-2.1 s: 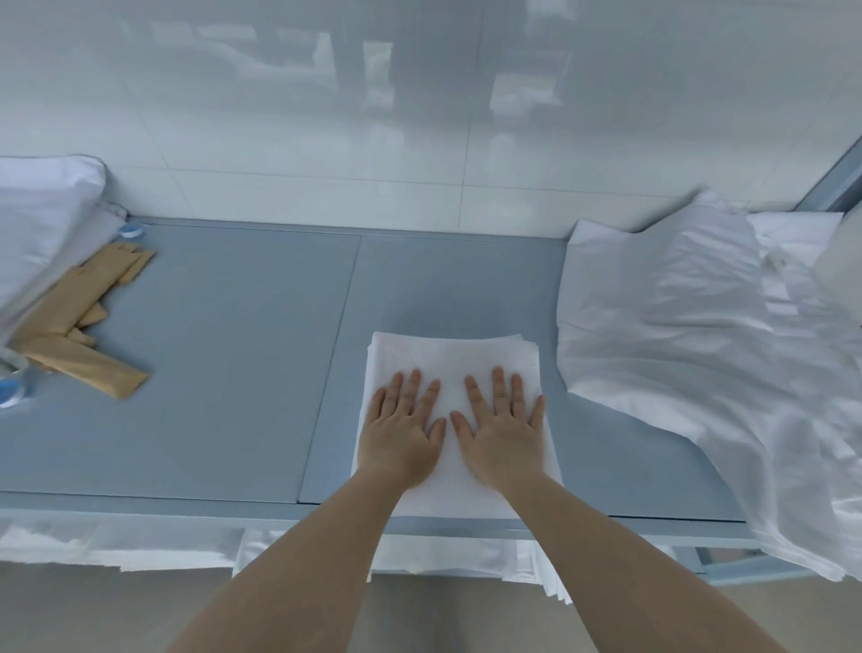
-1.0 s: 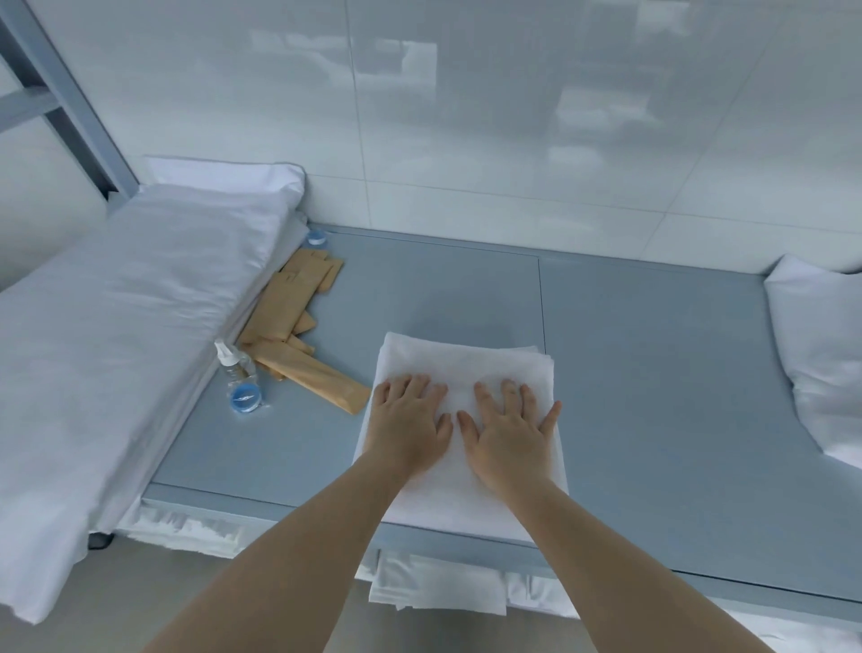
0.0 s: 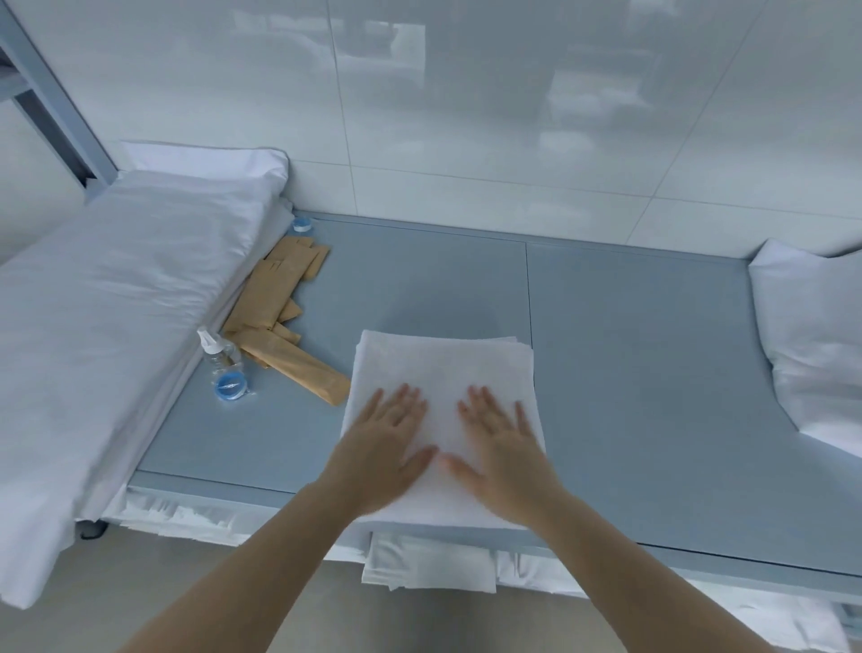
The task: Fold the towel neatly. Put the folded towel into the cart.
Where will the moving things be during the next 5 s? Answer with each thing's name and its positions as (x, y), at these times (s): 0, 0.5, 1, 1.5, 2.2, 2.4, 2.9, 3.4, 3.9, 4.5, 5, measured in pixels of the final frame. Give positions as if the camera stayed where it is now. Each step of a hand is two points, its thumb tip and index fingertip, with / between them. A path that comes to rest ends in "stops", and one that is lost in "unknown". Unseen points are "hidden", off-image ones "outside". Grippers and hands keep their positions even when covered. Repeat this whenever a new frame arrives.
small folded white towel: (443, 425) (443, 425) (443, 425) (450, 426) (444, 428) (445, 432) (444, 484) (443, 538) (457, 602) outside outside
left hand: (427, 436)/(420, 390) (431, 520)/(424, 423) (419, 449)/(392, 389) (436, 339)/(426, 348) (376, 363)/(364, 345) (378, 403)/(362, 366) (378, 451)/(361, 404) (370, 498)/(351, 445) (376, 553)/(357, 491) (612, 651)/(619, 573) outside
right hand: (445, 448)/(463, 393) (419, 516)/(444, 419) (478, 473)/(498, 405) (447, 341)/(453, 353) (494, 374)/(529, 341) (495, 410)/(530, 376) (504, 469)/(545, 434) (508, 522)/(548, 480) (529, 586)/(564, 532) outside unknown

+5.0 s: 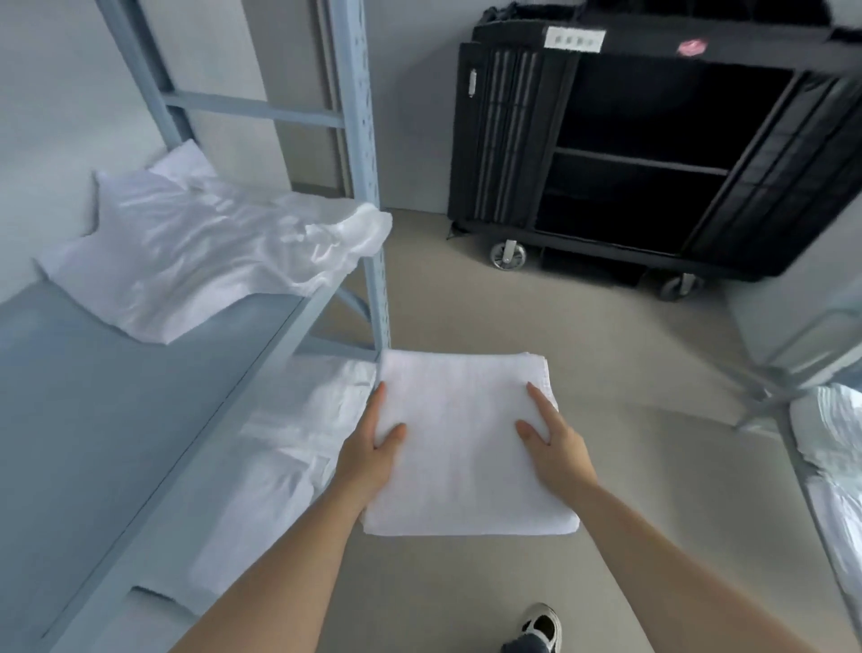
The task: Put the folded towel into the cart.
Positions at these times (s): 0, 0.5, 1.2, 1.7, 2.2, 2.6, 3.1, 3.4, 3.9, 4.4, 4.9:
small folded white towel: (466, 440) (626, 329) (625, 203) (625, 161) (635, 133) (618, 129) (605, 144) (602, 141) (600, 140) (590, 138) (593, 130)
left hand: (401, 421)/(382, 380) (577, 305)/(564, 275) (595, 186)/(589, 161) (600, 145)/(595, 127) (614, 121)/(607, 106) (600, 118)/(595, 102) (589, 133)/(582, 122) (585, 128)/(579, 120) (602, 137)/(602, 129) (591, 133)/(589, 126) (586, 131)/(579, 125)
right hand: (517, 419)/(526, 381) (671, 320)/(687, 291) (658, 196)/(667, 179) (658, 158)/(662, 140) (661, 126)/(666, 117) (638, 124)/(646, 111) (621, 140)/(626, 126) (620, 133)/(622, 127) (606, 137)/(607, 130) (597, 132)/(601, 127) (600, 134)/(605, 129)

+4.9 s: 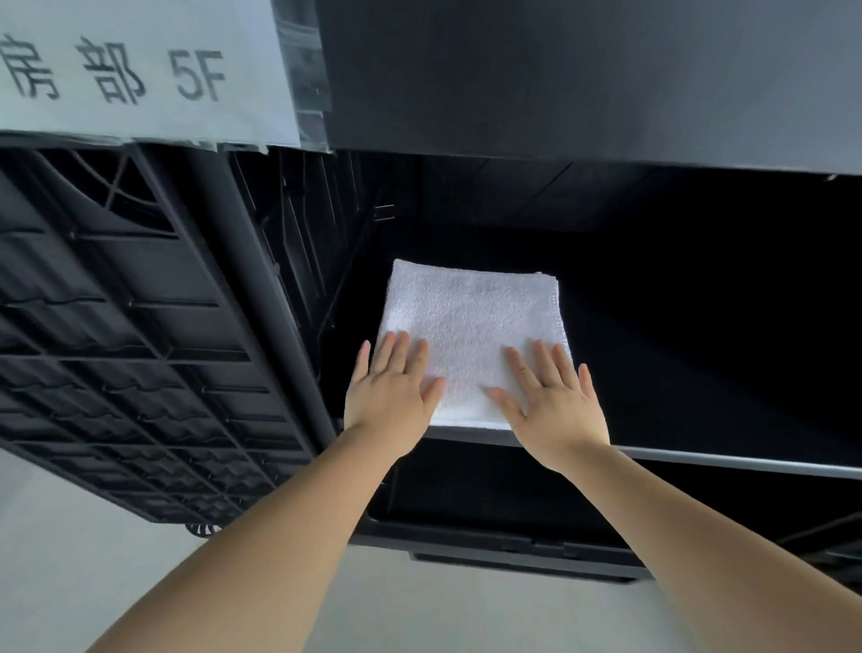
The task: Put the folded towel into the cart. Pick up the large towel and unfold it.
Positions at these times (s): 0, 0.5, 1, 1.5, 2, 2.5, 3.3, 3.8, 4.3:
small folded white towel: (473, 343) (458, 330) (460, 330) (460, 330) (460, 330) hidden hidden hidden hidden
left hand: (443, 376)/(425, 330) (426, 390)/(414, 334) (437, 450)/(402, 386) outside/(212, 565) unknown
right hand: (493, 389)/(510, 341) (462, 399)/(485, 333) (504, 442)/(519, 388) (381, 633)/(398, 503) outside unknown

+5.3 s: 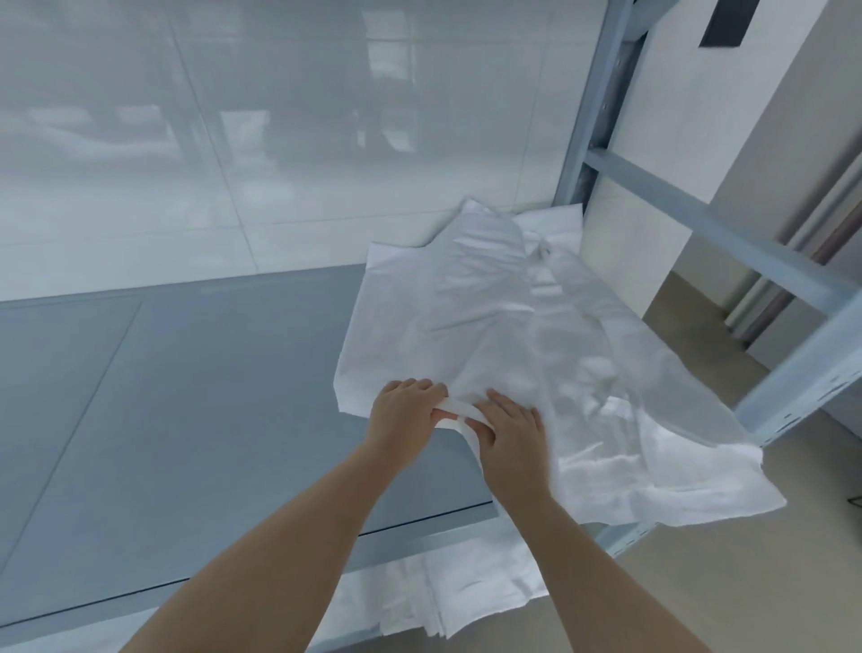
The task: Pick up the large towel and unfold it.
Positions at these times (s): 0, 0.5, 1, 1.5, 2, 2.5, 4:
large white towel: (498, 353) (460, 384) (129, 507) (26, 537) (142, 493) (144, 457) (158, 456)
left hand: (452, 401)/(438, 398) (324, 395)/(308, 406) outside outside (93, 458)/(108, 431) (100, 447)/(89, 410) (193, 417)/(182, 385)
right hand: (475, 416)/(474, 402) (367, 413)/(347, 401) outside/(2, 512) outside (138, 426)/(183, 409) (133, 424)/(158, 380) (291, 391)/(323, 361)

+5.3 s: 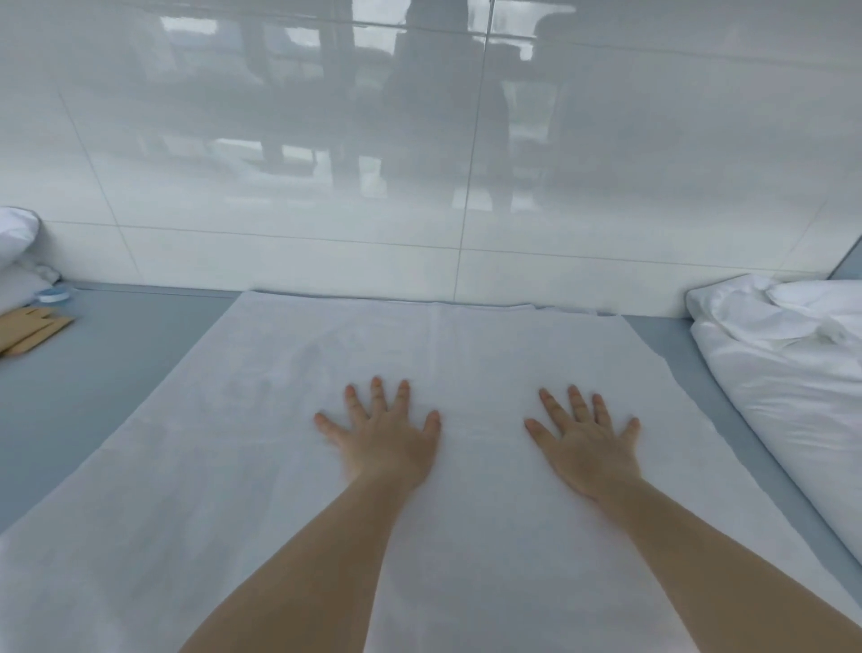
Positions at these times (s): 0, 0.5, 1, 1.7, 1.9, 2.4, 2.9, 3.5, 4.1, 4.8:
large white towel: (438, 444) (425, 445) (425, 445) (425, 445) (425, 445) (479, 468) (484, 473) (492, 463) stops
left hand: (431, 408)/(400, 375) (427, 402)/(403, 368) (284, 465)/(254, 419) outside/(145, 621) outside outside outside/(69, 647) outside/(120, 623) (198, 538)/(189, 478) (275, 375)/(266, 345)
right hand: (531, 419)/(544, 387) (446, 412)/(453, 381) (394, 431)/(406, 397) outside/(171, 647) outside outside outside outside/(230, 599) (214, 535)/(203, 485) (330, 360)/(348, 336)

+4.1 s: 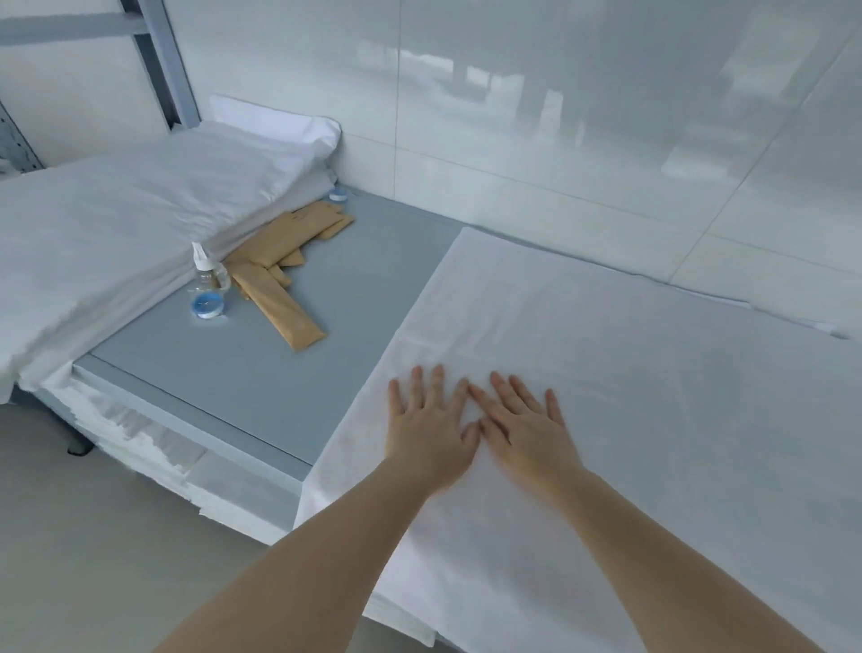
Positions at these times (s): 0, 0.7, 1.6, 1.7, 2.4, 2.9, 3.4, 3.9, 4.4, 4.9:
large white towel: (633, 451) (633, 451) (607, 407) (596, 406) (563, 403) stops
left hand: (474, 415)/(463, 371) (510, 309)/(500, 281) (537, 270)/(523, 251) (531, 272)/(520, 258) (713, 365)/(698, 328) (721, 373)/(710, 337) (709, 392)/(706, 361) (710, 480)/(695, 419) (729, 552)/(707, 469) outside/(726, 565)
right hand: (482, 417)/(474, 379) (551, 309)/(565, 291) (659, 306)/(663, 292) (674, 316)/(681, 303) (746, 354)/(745, 340) (822, 364)/(845, 360) (739, 417)/(747, 391) outside (772, 536)/(789, 496) (738, 611)/(741, 553)

